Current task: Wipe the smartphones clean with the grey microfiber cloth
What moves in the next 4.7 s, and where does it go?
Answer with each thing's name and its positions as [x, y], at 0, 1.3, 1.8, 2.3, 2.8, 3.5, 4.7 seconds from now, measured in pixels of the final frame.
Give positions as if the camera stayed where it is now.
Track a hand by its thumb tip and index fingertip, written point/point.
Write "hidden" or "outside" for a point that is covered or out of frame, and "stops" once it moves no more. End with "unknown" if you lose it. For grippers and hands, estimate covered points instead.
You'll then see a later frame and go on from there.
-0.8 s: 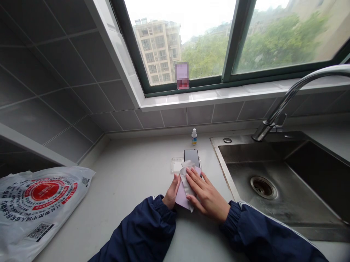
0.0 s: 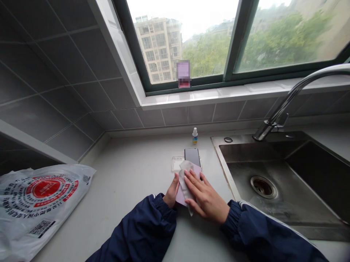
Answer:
light pink smartphone: [188, 186] [187, 183] [186, 182] [183, 180] [188, 191] [182, 176] [184, 172]
grey microfiber cloth: [186, 182] [184, 186] [180, 186] [190, 176] [194, 175] [182, 172] [186, 196]
left hand: [178, 173]/[192, 171] [177, 172]/[192, 172] [172, 170]/[190, 169] [168, 167]/[183, 162] [182, 176]/[192, 168] [177, 172]/[179, 161] [168, 166]/[177, 158]
right hand: [188, 200]/[183, 178] [187, 200]/[182, 180] [184, 209]/[178, 187] [193, 189]/[188, 173] [194, 187]/[196, 165] [188, 206]/[182, 181] [191, 182]/[186, 188]

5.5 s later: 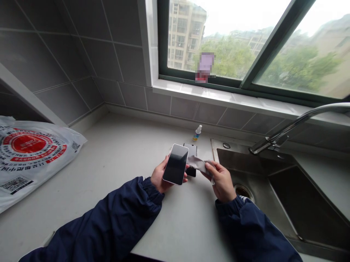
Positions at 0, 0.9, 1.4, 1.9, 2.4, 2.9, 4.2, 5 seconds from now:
light pink smartphone: [176, 164] [181, 170] [180, 172] [178, 170] [178, 169] [176, 169] [179, 179] [180, 177]
grey microfiber cloth: [198, 164] [175, 175] [183, 168] [185, 164] [178, 170] [184, 167] stops
left hand: [169, 155]/[186, 160] [177, 161]/[191, 165] [176, 161]/[188, 167] [175, 159]/[187, 164] [174, 159]/[187, 163] [173, 158]/[186, 161] [170, 158]/[187, 162] [168, 158]/[190, 165]
right hand: [207, 163]/[206, 161] [180, 206]/[173, 183] [185, 192]/[179, 175] [188, 187]/[182, 173] [184, 196]/[174, 183] [186, 191]/[179, 175] [175, 202]/[169, 180] [174, 199]/[168, 179]

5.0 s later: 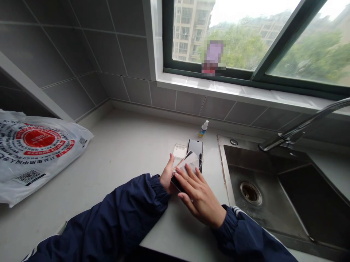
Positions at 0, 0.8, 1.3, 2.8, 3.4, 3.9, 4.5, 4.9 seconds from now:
light pink smartphone: [185, 174] [185, 179] [187, 177] [185, 170] [184, 166] [188, 172] [190, 177] [191, 179]
grey microfiber cloth: [188, 164] [194, 159] [203, 160] [204, 164] [203, 167] [204, 167] [201, 170] [203, 171]
left hand: [173, 154]/[196, 162] [175, 155]/[197, 162] [175, 154]/[201, 164] [180, 156]/[199, 167] [177, 154]/[195, 165] [180, 157]/[199, 166] [184, 161]/[201, 167] [185, 163]/[201, 167]
right hand: [180, 196]/[174, 175] [191, 179]/[188, 162] [208, 171]/[202, 160] [201, 170]/[199, 160] [203, 172]/[204, 171] [208, 166]/[206, 163] [202, 168]/[199, 167] [203, 167]/[198, 172]

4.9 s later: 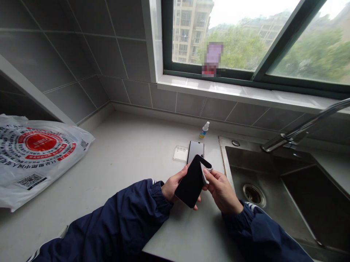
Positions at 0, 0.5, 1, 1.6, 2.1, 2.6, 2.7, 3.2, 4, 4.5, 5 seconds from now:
light pink smartphone: [192, 181] [192, 181] [192, 179] [191, 179] [193, 182] [193, 185] [193, 185] [195, 186] stops
grey microfiber cloth: [205, 173] [205, 176] [202, 174] [203, 175] [210, 170] [204, 174] [204, 174] [209, 170] [215, 170] [210, 170] [208, 174]
left hand: [186, 165]/[203, 169] [186, 165]/[199, 165] [184, 163]/[201, 167] [184, 165]/[198, 163] [188, 167]/[198, 163] [189, 169]/[199, 166] [189, 169]/[199, 166] [190, 170]/[200, 167] [191, 171]/[202, 167] [191, 171]/[201, 168] [193, 173]/[199, 167]
right hand: [205, 170]/[200, 174] [206, 168]/[198, 172] [203, 171]/[196, 169] [202, 173]/[208, 180] [210, 165]/[208, 172] [202, 173]/[200, 172] [203, 171]/[201, 174] [209, 166]/[199, 170] [209, 165]/[198, 170] [206, 169]/[200, 171] [201, 175]/[200, 172]

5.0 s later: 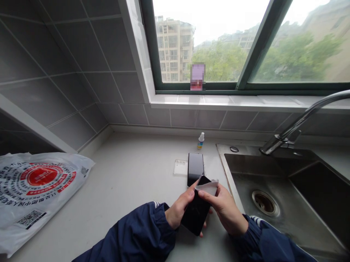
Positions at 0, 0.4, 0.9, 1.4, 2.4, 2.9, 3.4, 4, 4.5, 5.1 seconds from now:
light pink smartphone: [197, 205] [196, 205] [195, 203] [196, 205] [194, 202] [196, 204] [194, 201] [198, 204] [202, 212] [192, 197]
grey microfiber cloth: [208, 188] [215, 185] [213, 184] [216, 186] [211, 184] [214, 182] [207, 188] [206, 190] [210, 183] [217, 181]
left hand: [193, 188]/[199, 180] [192, 187]/[200, 180] [190, 185]/[199, 179] [191, 185]/[200, 179] [188, 183]/[198, 179] [189, 184]/[199, 179] [187, 180]/[206, 186] [189, 186]/[196, 179] [196, 195]/[201, 183] [185, 180]/[207, 190]
right hand: [200, 190]/[201, 187] [209, 179]/[202, 186] [208, 182]/[201, 184] [212, 179]/[202, 184] [206, 186]/[200, 184] [212, 178]/[201, 183] [201, 195]/[199, 182] [199, 193]/[198, 184] [212, 177]/[207, 190] [225, 173]/[213, 170]

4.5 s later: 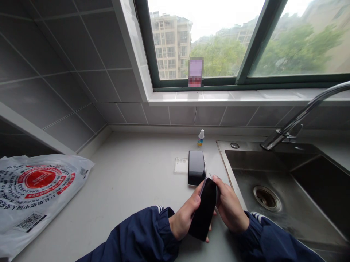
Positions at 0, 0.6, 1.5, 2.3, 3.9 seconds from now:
light pink smartphone: [203, 210] [193, 195] [195, 198] [196, 200] [187, 191]
grey microfiber cloth: [211, 180] [218, 178] [204, 180] [200, 180] [185, 202]
left hand: [197, 193]/[202, 181] [186, 178]/[208, 188] [188, 182]/[193, 173] [189, 181]/[209, 189] [182, 176]/[197, 183]
right hand: [213, 175]/[208, 187] [226, 170]/[213, 167] [205, 192]/[200, 172] [203, 194]/[195, 175] [195, 222]/[177, 205]

